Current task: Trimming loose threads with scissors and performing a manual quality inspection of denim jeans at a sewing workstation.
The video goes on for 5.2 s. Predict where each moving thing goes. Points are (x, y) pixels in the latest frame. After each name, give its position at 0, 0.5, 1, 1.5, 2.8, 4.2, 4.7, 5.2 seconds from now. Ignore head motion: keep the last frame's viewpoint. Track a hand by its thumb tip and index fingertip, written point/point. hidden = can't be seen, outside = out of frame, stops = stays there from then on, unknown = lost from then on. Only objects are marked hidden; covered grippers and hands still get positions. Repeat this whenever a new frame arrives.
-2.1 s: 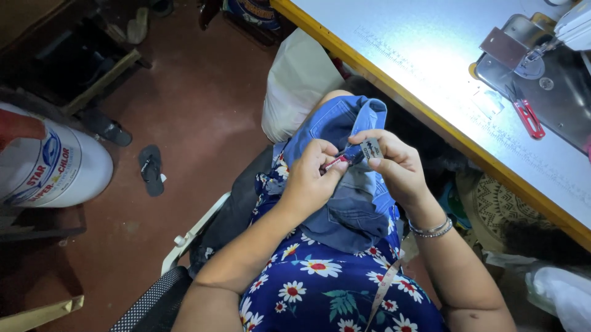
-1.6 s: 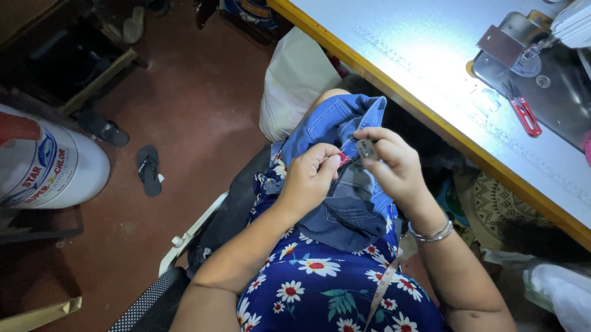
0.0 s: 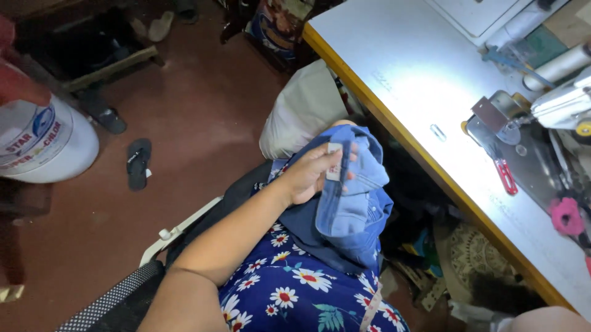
large scissors with pink-wrapped handle: (569, 189) (569, 189) (569, 189) (575, 181) (577, 240) (406, 230) (405, 221) (406, 213)
left hand: (344, 150)/(347, 151) (334, 177)/(333, 147) (336, 185)/(343, 142) (347, 193)/(349, 142) (342, 187)/(341, 158) (338, 189)/(336, 180) (339, 184)/(324, 183) (333, 193)/(345, 162)

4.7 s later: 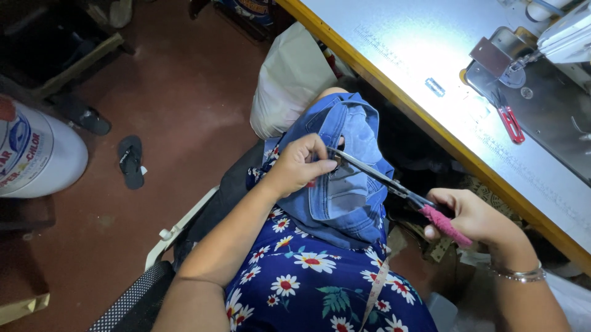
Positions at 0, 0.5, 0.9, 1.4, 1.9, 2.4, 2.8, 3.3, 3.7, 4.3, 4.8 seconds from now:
large scissors with pink-wrapped handle: (406, 194) (408, 187) (410, 187) (407, 188) (402, 189) (397, 190) (389, 189) (383, 189) (382, 189) (377, 189) (369, 186)
left hand: (333, 162)/(317, 164) (328, 172)/(336, 137) (333, 173)/(342, 134) (338, 180)/(350, 139) (341, 184)/(353, 144) (339, 186)/(351, 148) (335, 188)/(351, 151) (332, 186)/(347, 150) stops
right hand: (420, 235)/(445, 220) (427, 231)/(460, 206) (428, 233)/(457, 210) (425, 233)/(452, 212) (419, 233)/(439, 214) (416, 234)/(430, 214) (406, 236)/(426, 213) (398, 236)/(423, 214) (397, 237)/(411, 216) (389, 231)/(400, 215) (379, 230)/(386, 203)

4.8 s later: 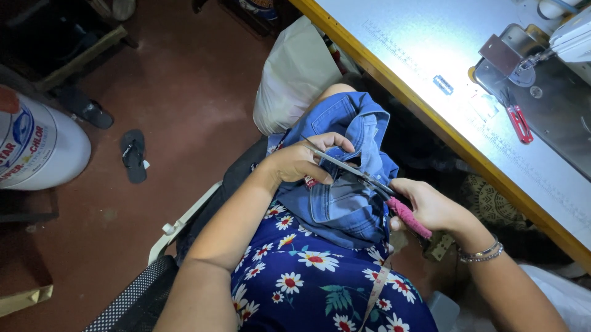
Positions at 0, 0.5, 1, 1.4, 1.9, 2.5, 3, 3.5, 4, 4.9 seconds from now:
blue denim jeans: (337, 172) (337, 171) (336, 172) (340, 167) (346, 161) (342, 165) (341, 163) stops
large scissors with pink-wrapped handle: (374, 184) (374, 185) (371, 187) (453, 152) (566, 146) (561, 137) (573, 143) stops
left hand: (335, 185)/(352, 147) (333, 186)/(352, 147) (331, 185)/(349, 146) (332, 173)/(341, 130) (333, 166)/(340, 132) (328, 154)/(332, 114) (317, 116)/(315, 85) (309, 106)/(294, 80) (338, 180)/(338, 163) (344, 245)/(343, 236)
right hand: (384, 229)/(390, 202) (383, 230)/(398, 211) (377, 226)/(395, 214) (430, 181)/(457, 193) (546, 188)/(578, 194) (536, 171)/(565, 167) (349, 197)/(344, 172) (327, 203)/(318, 177) (329, 203)/(319, 178) (333, 201)/(326, 178)

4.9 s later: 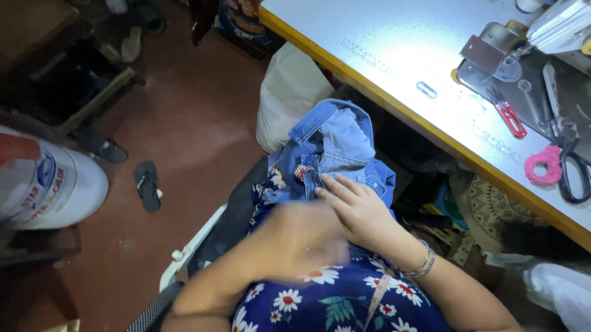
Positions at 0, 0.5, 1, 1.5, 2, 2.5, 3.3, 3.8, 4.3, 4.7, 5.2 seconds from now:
blue denim jeans: (331, 170) (338, 176) (336, 162) (338, 162) (343, 161) (342, 161) (332, 164) (324, 169) (333, 175) (339, 179) (325, 173)
razor blade: (427, 89) (427, 89) (427, 89) (427, 89) (427, 89) (427, 89) (414, 110) (361, 128) (356, 121) (352, 116) (347, 110)
left hand: (333, 255)/(333, 246) (324, 202)/(313, 172) (280, 167)/(292, 134) (275, 151)/(292, 147) (319, 187)/(320, 183) (330, 178)/(309, 137) (262, 152)/(255, 150) (284, 135)/(278, 128) unknown
right hand: (327, 211)/(318, 189) (356, 130)/(351, 101) (374, 105)/(381, 100) (394, 169)/(395, 166) (377, 187)/(367, 168) (360, 223)/(349, 207) (418, 114)/(418, 110) (357, 136)/(358, 134) (461, 247)/(443, 254) (358, 168)/(359, 168) (342, 115)/(345, 115)

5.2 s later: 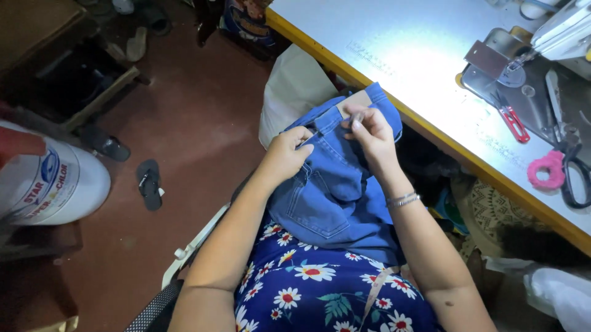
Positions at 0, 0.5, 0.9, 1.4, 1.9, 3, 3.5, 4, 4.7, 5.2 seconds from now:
razor blade: (356, 118) (337, 127) (350, 128) (351, 133) (343, 140) (342, 142) (340, 138) (348, 134) (358, 131) (348, 141)
left hand: (312, 148)/(317, 141) (314, 140)/(322, 135) (321, 136)/(322, 131) (331, 146)/(320, 144) (324, 145)/(323, 136) (332, 148)/(331, 128) (331, 147)/(331, 127) (330, 149)/(326, 148) (329, 144)/(324, 142) (332, 145)/(330, 148)
right hand: (351, 123)/(353, 123) (334, 130)/(334, 128) (348, 134)/(353, 131) (348, 136)/(349, 137) (344, 146)/(350, 143) (345, 144)/(346, 145) (342, 141)/(346, 141) (349, 135)/(352, 140) (357, 131)/(361, 135) (365, 138)/(362, 136)

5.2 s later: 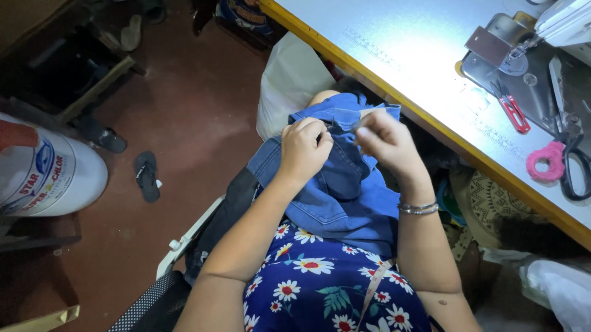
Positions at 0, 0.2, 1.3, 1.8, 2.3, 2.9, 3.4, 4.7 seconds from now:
left hand: (326, 136)/(324, 139) (327, 137)/(326, 141) (327, 137)/(325, 123) (324, 137)/(325, 131) (328, 137)/(324, 142) (327, 134)/(325, 139) (327, 133)/(328, 136) (328, 135)/(324, 119)
right hand: (359, 129)/(356, 127) (345, 142)/(344, 130) (343, 139)/(351, 143) (343, 142)/(345, 148) (346, 143)/(348, 148) (342, 140)/(347, 144) (349, 137)/(352, 142) (346, 141)/(351, 147)

